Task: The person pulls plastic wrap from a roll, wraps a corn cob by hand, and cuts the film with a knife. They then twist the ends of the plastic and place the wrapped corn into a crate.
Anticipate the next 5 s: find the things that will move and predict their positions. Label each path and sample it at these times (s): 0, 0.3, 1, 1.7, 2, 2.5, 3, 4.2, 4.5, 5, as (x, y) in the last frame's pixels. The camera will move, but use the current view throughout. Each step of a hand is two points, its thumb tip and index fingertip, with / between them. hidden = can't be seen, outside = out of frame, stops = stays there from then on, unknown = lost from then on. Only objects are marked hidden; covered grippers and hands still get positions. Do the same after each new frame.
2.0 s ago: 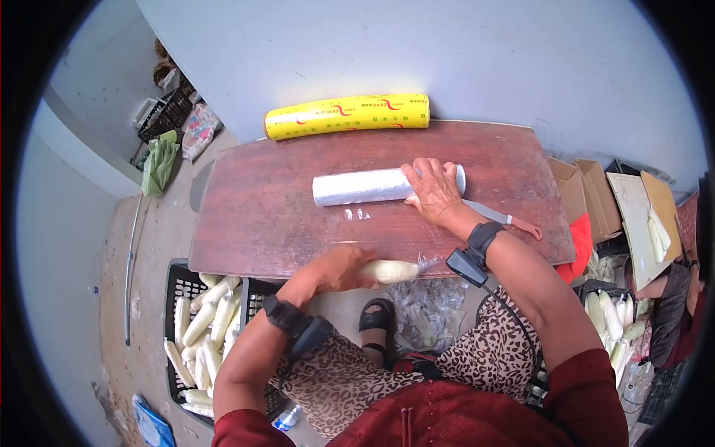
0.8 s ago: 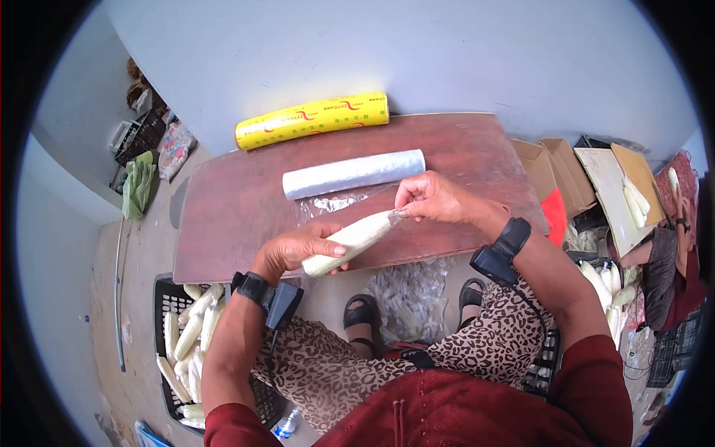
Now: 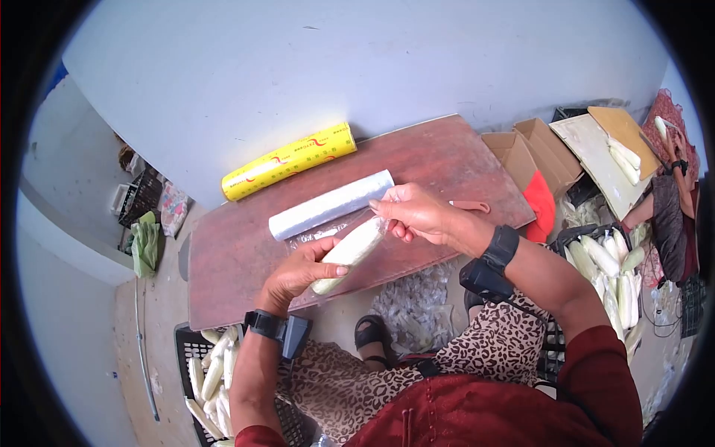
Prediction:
pale husked corn cob: (350, 254) (356, 254) (361, 259) (367, 229) (367, 232) (352, 239) (361, 266) (363, 230) (361, 258) (360, 266)
left hand: (347, 270)/(352, 252) (352, 257)/(361, 241) (371, 255)/(378, 249) (370, 252)/(360, 220) (368, 253)/(358, 222) (357, 253)/(350, 228) (367, 250)/(379, 245) (376, 251)/(356, 228) (376, 244)/(376, 234) (365, 223)/(384, 242)
right hand: (372, 200)/(380, 216) (384, 207)/(385, 209) (389, 212)/(385, 209) (399, 200)/(399, 211) (404, 207)/(402, 205) (406, 224)/(401, 224) (391, 207)/(385, 201) (383, 207)/(391, 219) (388, 208)/(388, 212) (383, 219)/(376, 218)

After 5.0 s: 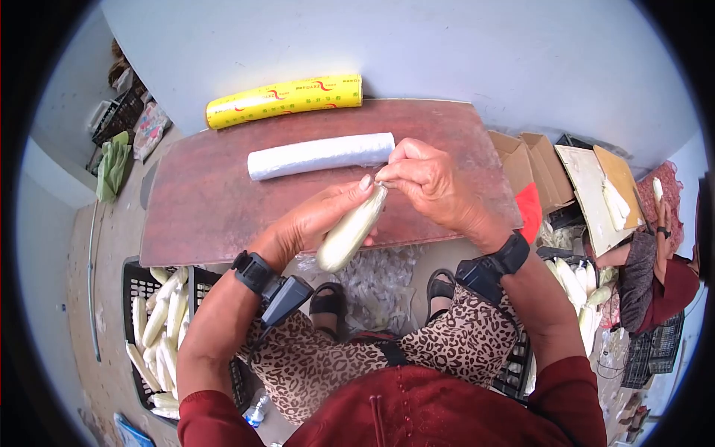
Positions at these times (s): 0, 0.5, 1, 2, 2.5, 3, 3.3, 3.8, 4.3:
pale husked corn cob: (352, 227) (357, 190) (357, 193) (362, 221) (362, 192) (318, 165) (309, 161) (282, 154) (313, 154)
left hand: (371, 179)/(382, 207) (376, 191)/(361, 193) (379, 209)/(355, 186) (376, 198)/(376, 155) (357, 153)/(367, 138) (280, 133)/(293, 134) (268, 132)/(283, 133) (240, 136)/(251, 137) (267, 129)/(279, 130)
right hand: (391, 180)/(384, 178) (401, 152)/(400, 188) (387, 177)/(393, 191) (385, 168)/(388, 163) (379, 160)/(384, 145) (366, 198)/(360, 198) (376, 185)/(372, 194) (408, 177)/(414, 158) (374, 154)/(355, 180)

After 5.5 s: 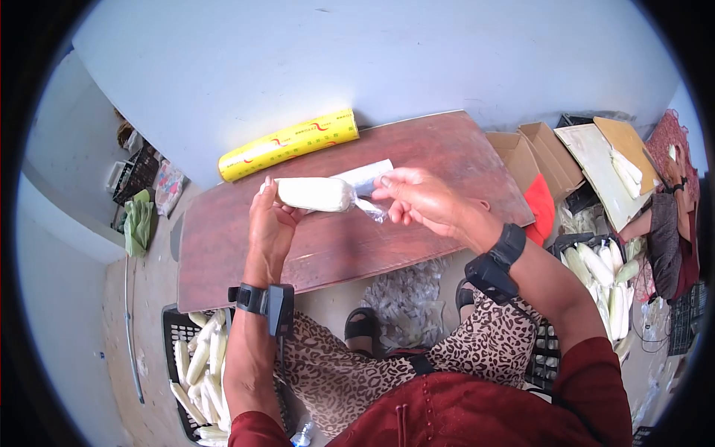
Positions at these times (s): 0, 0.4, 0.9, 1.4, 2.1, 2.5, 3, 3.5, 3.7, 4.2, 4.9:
pale husked corn cob: (313, 193) (321, 196) (340, 214) (342, 244) (373, 235) (371, 249) (367, 291) (379, 316) (377, 316) (379, 311) (386, 313)
left hand: (270, 179)/(281, 179) (276, 177)/(289, 178) (303, 203)/(318, 219) (337, 259)/(341, 278) (363, 209)/(366, 195) (389, 236)/(379, 214) (364, 244)/(385, 250) (373, 273)/(386, 276) (372, 276)/(385, 281) (382, 279)/(390, 284) (377, 272)/(388, 279)
right hand: (382, 180)/(374, 190) (369, 202)/(365, 211) (385, 205)/(390, 207) (372, 213)/(368, 208) (390, 204)/(389, 201) (389, 210)/(387, 209) (383, 239)/(385, 243) (387, 268)/(386, 263) (386, 257)/(379, 251) (378, 268)/(385, 270) (386, 255)/(378, 250)

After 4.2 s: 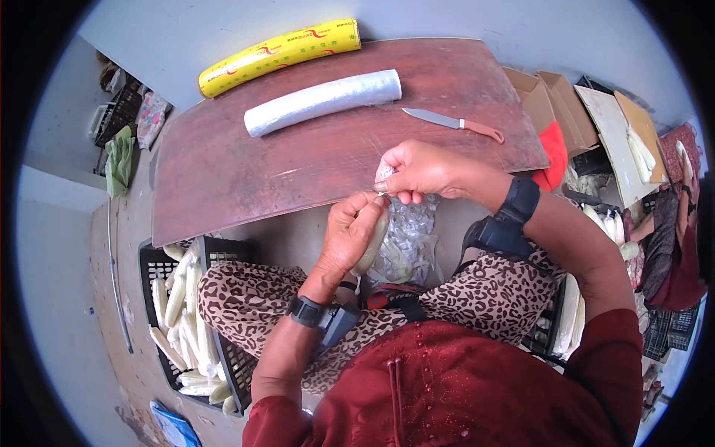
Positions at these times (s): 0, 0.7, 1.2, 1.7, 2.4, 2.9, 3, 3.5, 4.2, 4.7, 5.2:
pale husked corn cob: (373, 239) (381, 242) (383, 238) (391, 244) (391, 240) (386, 236) stops
knife with orange-red handle: (457, 123) (457, 123) (457, 123) (457, 123) (457, 123) (452, 124) (457, 124) (447, 135) (398, 177) (404, 182) (423, 188)
left hand: (379, 200)/(389, 208) (374, 191)/(387, 202) (389, 198)/(394, 205) (379, 193)/(396, 203) (385, 188)/(393, 196) (384, 186)/(390, 196) (383, 186)/(388, 196) (382, 185)/(389, 194) (385, 186)/(393, 189) (384, 186)/(391, 190) (384, 187)/(392, 194)
right hand: (376, 185)/(383, 189) (386, 172)/(377, 165) (388, 188)/(392, 190) (395, 187)/(388, 185) (389, 167)/(383, 162) (457, 121)/(460, 111) (467, 128)/(471, 117) (471, 147)/(473, 136) (427, 190)/(425, 175) (438, 200)/(423, 185) (457, 206)/(440, 189)

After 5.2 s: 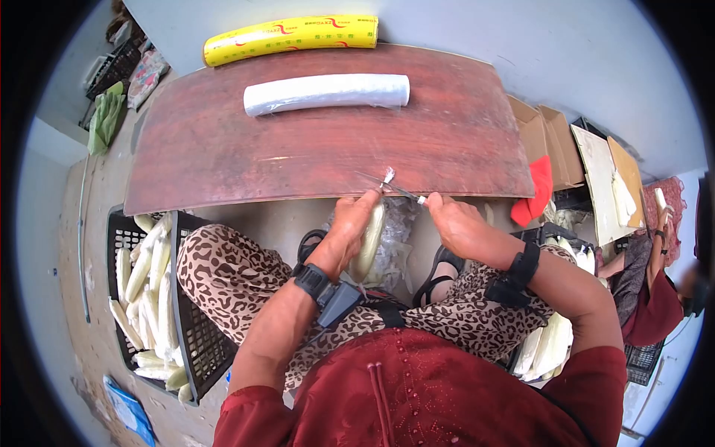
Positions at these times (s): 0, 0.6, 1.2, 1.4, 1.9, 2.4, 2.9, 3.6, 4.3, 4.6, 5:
pale husked corn cob: (368, 240) (374, 261) (385, 250) (386, 249) (401, 244) (402, 242) (398, 241) (396, 219) (400, 212) (412, 211) (405, 223)
knife with orange-red handle: (416, 198) (398, 188) (425, 148) stops
left hand: (377, 190)/(383, 199) (386, 215)/(387, 223) (375, 187)/(398, 221) (380, 189)/(403, 219) (422, 247)/(414, 212) (413, 227)/(410, 201) (394, 199)/(404, 192) (367, 174)/(389, 173) (342, 176)/(366, 163) (360, 192)/(372, 169) (411, 251)/(407, 226)
right hand: (448, 221)/(434, 202) (429, 209)/(419, 195) (415, 180)/(427, 175) (396, 215)/(417, 223) (416, 203)/(422, 209) (415, 209)/(413, 206) (410, 213)/(393, 195) (398, 207)/(402, 155) (410, 225)/(392, 184) (430, 216)/(406, 162) (412, 207)/(397, 170)

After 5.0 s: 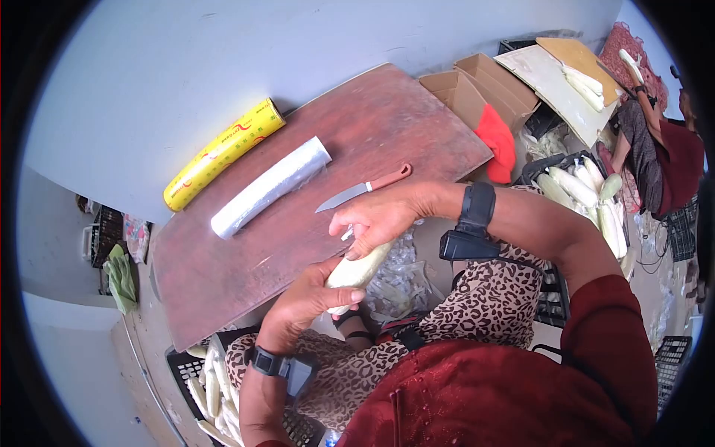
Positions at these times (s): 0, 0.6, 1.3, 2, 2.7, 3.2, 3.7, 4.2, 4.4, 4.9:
pale husked corn cob: (355, 272) (326, 247) (327, 249) (341, 290) (339, 297) stops
knife with orange-red handle: (365, 187) (365, 187) (365, 187) (365, 187) (363, 188) (342, 231) (338, 243) (343, 246) (352, 247) (383, 248)
left hand: (363, 294)/(362, 270) (333, 283)/(333, 257) (318, 277)/(333, 248) (322, 280)/(352, 282) (336, 287)/(348, 292) (340, 284)/(348, 285) (342, 285)/(352, 285) (338, 283)/(350, 286) stops
right hand: (350, 258)/(334, 231) (335, 185)/(340, 191) (339, 184)/(329, 178) (344, 234)/(342, 227) (380, 193)/(377, 178) (358, 239)/(361, 223) (355, 247)/(360, 241) (363, 252)/(364, 245) (372, 254)/(375, 247) (397, 255)/(402, 245)

